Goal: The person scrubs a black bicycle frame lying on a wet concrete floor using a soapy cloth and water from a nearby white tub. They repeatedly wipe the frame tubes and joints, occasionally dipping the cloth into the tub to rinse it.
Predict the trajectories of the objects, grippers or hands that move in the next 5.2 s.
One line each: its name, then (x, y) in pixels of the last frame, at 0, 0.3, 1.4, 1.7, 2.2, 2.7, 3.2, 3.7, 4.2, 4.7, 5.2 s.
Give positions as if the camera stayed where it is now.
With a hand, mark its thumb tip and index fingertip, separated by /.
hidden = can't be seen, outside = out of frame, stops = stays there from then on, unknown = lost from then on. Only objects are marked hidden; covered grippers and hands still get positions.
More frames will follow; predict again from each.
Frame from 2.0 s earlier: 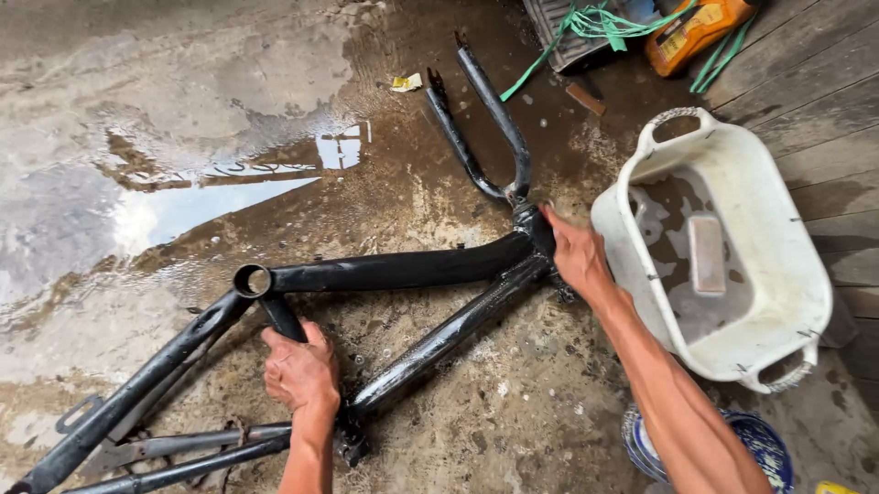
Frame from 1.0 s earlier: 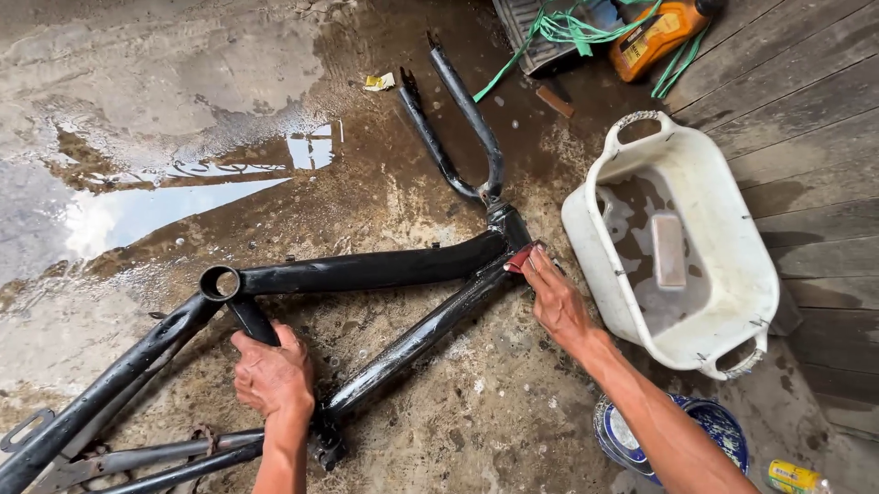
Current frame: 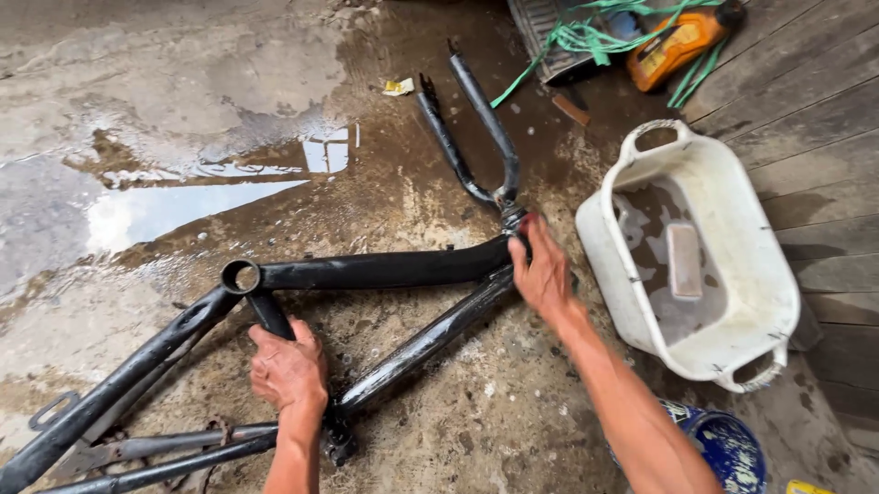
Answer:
small red scrubbing cloth: (526, 224) (541, 252) (460, 306) (511, 268) (498, 291) (516, 271) (488, 262) (461, 305) (498, 284) (539, 256) (517, 220)
left hand: (294, 323)/(275, 341) (293, 325)/(278, 343) (292, 322)/(277, 342) (293, 321)/(275, 340) (295, 320)/(273, 335) (296, 320)/(271, 336) (289, 324)/(268, 340) (286, 316)/(260, 332) (280, 311)/(266, 330) (287, 316)/(270, 333) (291, 314)/(267, 328)
right hand: (516, 242)/(527, 220) (543, 257)/(540, 245) (474, 306)/(455, 309) (520, 279)/(501, 273) (533, 291)/(508, 273) (527, 291)/(509, 274) (501, 267)/(495, 252) (468, 320)/(452, 313) (508, 280)/(488, 283) (557, 266)/(544, 248) (525, 242)/(516, 230)

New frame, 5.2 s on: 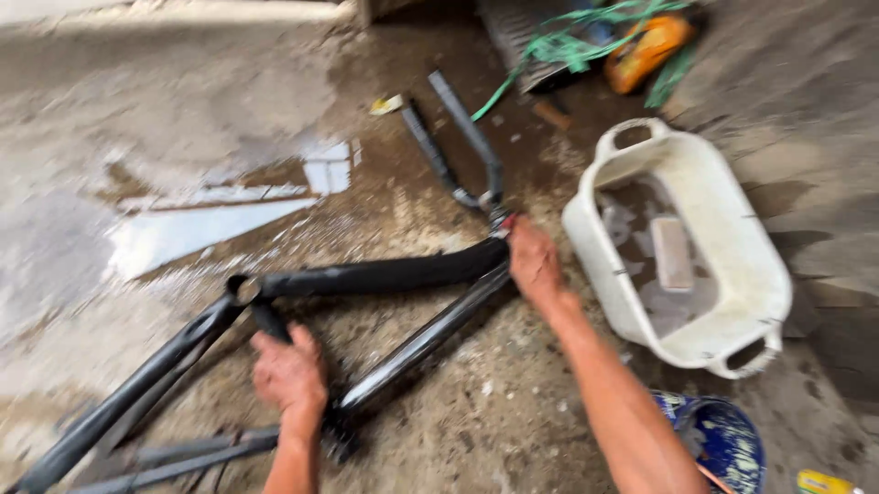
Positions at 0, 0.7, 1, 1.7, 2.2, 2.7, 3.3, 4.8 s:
black bicycle frame: (378, 277) (403, 271) (386, 275) (372, 274) (375, 278) (375, 278) (369, 276) (366, 270)
small red scrubbing cloth: (508, 224) (294, 273) (406, 277) (445, 308) (474, 330) stops
clear plastic cup: hidden hidden hidden hidden (651, 232) (635, 225) (616, 217) (494, 257)
left hand: (296, 325)/(273, 339) (301, 323)/(279, 337) (302, 324)/(280, 339) (293, 322)/(270, 340) (293, 327)/(273, 347) (293, 328)/(275, 348) (290, 325)/(269, 345) (442, 291)/(407, 253)
right hand: (517, 244)/(509, 233) (326, 275)/(305, 270) (429, 289)/(410, 271) (634, 254)/(624, 250) (618, 230)/(608, 239) (420, 315)/(440, 266) (602, 252)/(597, 247) (521, 262)/(507, 230)

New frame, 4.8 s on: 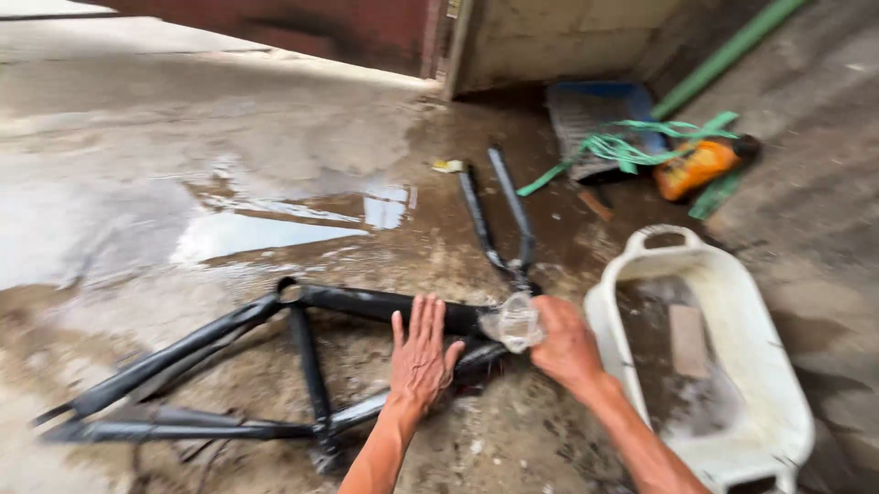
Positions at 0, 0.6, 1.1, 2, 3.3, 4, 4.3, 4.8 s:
small red scrubbing cloth: (482, 385) (482, 385) (482, 385) (482, 385) hidden (494, 385) (552, 323) (559, 321)
clear plastic cup: (516, 322) (443, 294) (571, 318) (649, 381) (694, 387) stops
left hand: (462, 343)/(438, 300) (374, 329)/(350, 289) (478, 349)/(460, 317) (449, 399)/(420, 355) (497, 355)/(532, 322) (398, 410)/(369, 381) (436, 401)/(394, 383) (437, 402)/(396, 395)
right hand: (541, 334)/(534, 301) (456, 309)/(452, 275) (588, 345)/(592, 303) (625, 405)/(661, 360) (627, 378)/(636, 366) (489, 397)/(491, 384) (552, 336)/(551, 323) (559, 329)/(568, 321)

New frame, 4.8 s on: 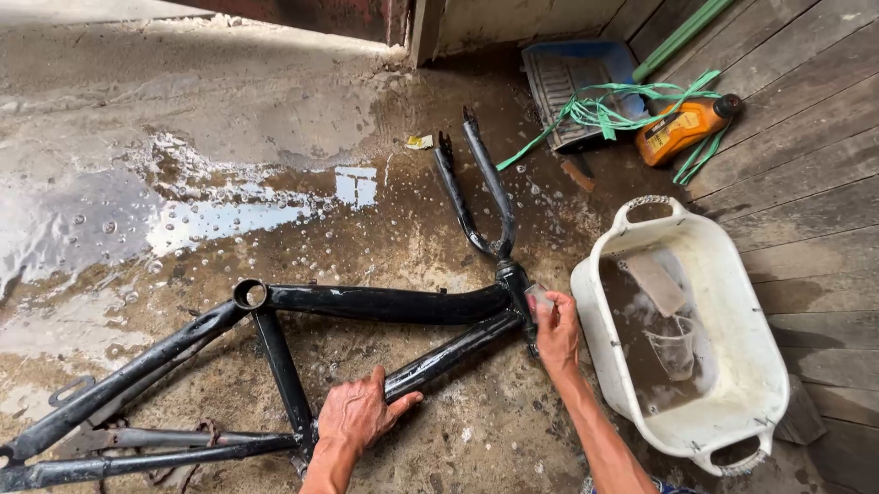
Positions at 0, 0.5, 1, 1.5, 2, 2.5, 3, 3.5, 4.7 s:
small red scrubbing cloth: (540, 301) (535, 320) (522, 293) (523, 302) (535, 306) (524, 276) (520, 268) (521, 285) (511, 252)
right hand: (540, 305)/(548, 296) (525, 315)/(541, 299) (517, 301)/(533, 285) (517, 299)/(532, 275) (523, 299)/(539, 276) (514, 282)/(537, 265) (530, 270)/(540, 277) (531, 289)/(528, 272) (507, 265)/(510, 282)

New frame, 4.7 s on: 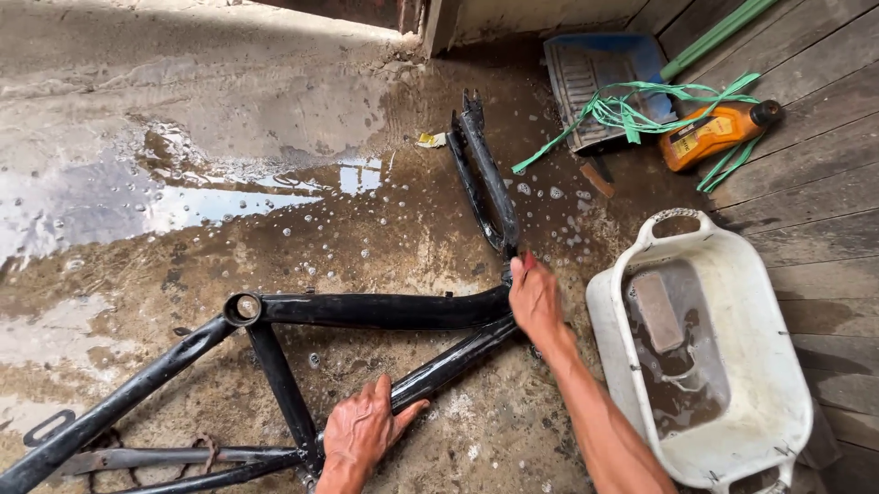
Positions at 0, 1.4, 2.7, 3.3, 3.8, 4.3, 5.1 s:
black bicycle frame: (385, 312) (406, 310) (396, 300) (403, 301) (386, 297) (379, 285) (363, 283)
small red scrubbing cloth: (525, 261) (293, 312) (277, 376) (285, 379) (455, 323) (494, 323) (447, 351)
left hand: (421, 404)/(379, 396) (423, 402)/(383, 384) (418, 396)/(406, 363) (413, 382)/(391, 354) (429, 389)/(391, 360) (368, 413)/(354, 366) (370, 417)/(345, 356)
right hand: (518, 272)/(520, 288) (311, 349)/(288, 311) (299, 402)/(269, 387) (316, 406)/(280, 393) (462, 344)/(452, 319) (487, 340)/(474, 311) (454, 371)/(438, 340)

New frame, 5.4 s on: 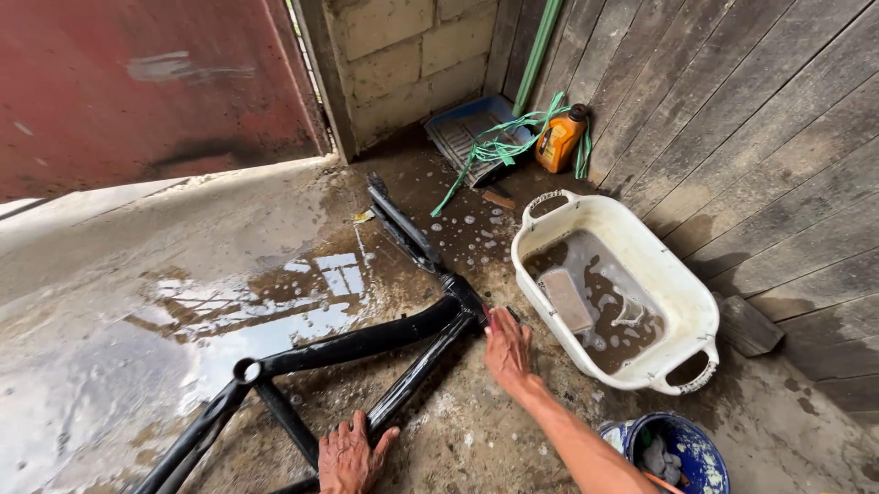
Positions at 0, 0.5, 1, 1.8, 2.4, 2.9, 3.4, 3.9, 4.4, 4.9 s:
black bicycle frame: (350, 346) (353, 362) (356, 363) (357, 360) (347, 352) (348, 341) (345, 338) (348, 339) (378, 362) (389, 375)
small red scrubbing cloth: (490, 316) (481, 315) (475, 314) (462, 295) (467, 298) (455, 305) (397, 354) (408, 351) (424, 362) (466, 369)
left hand: (392, 431)/(355, 416) (398, 422)/(371, 436) (404, 427)/(373, 430) (402, 422)/(373, 434) (397, 410)/(369, 425) (394, 396)/(369, 405) (258, 394)/(198, 391) (239, 423)/(223, 421) outside outside
right hand: (488, 330)/(488, 308) (477, 332)/(486, 305) (470, 331)/(474, 301) (464, 317)/(465, 289) (467, 313)/(465, 286) (457, 326)/(452, 301) (401, 376)/(389, 348) (406, 378)/(396, 349) (430, 386)/(413, 361) (463, 373)/(451, 348)

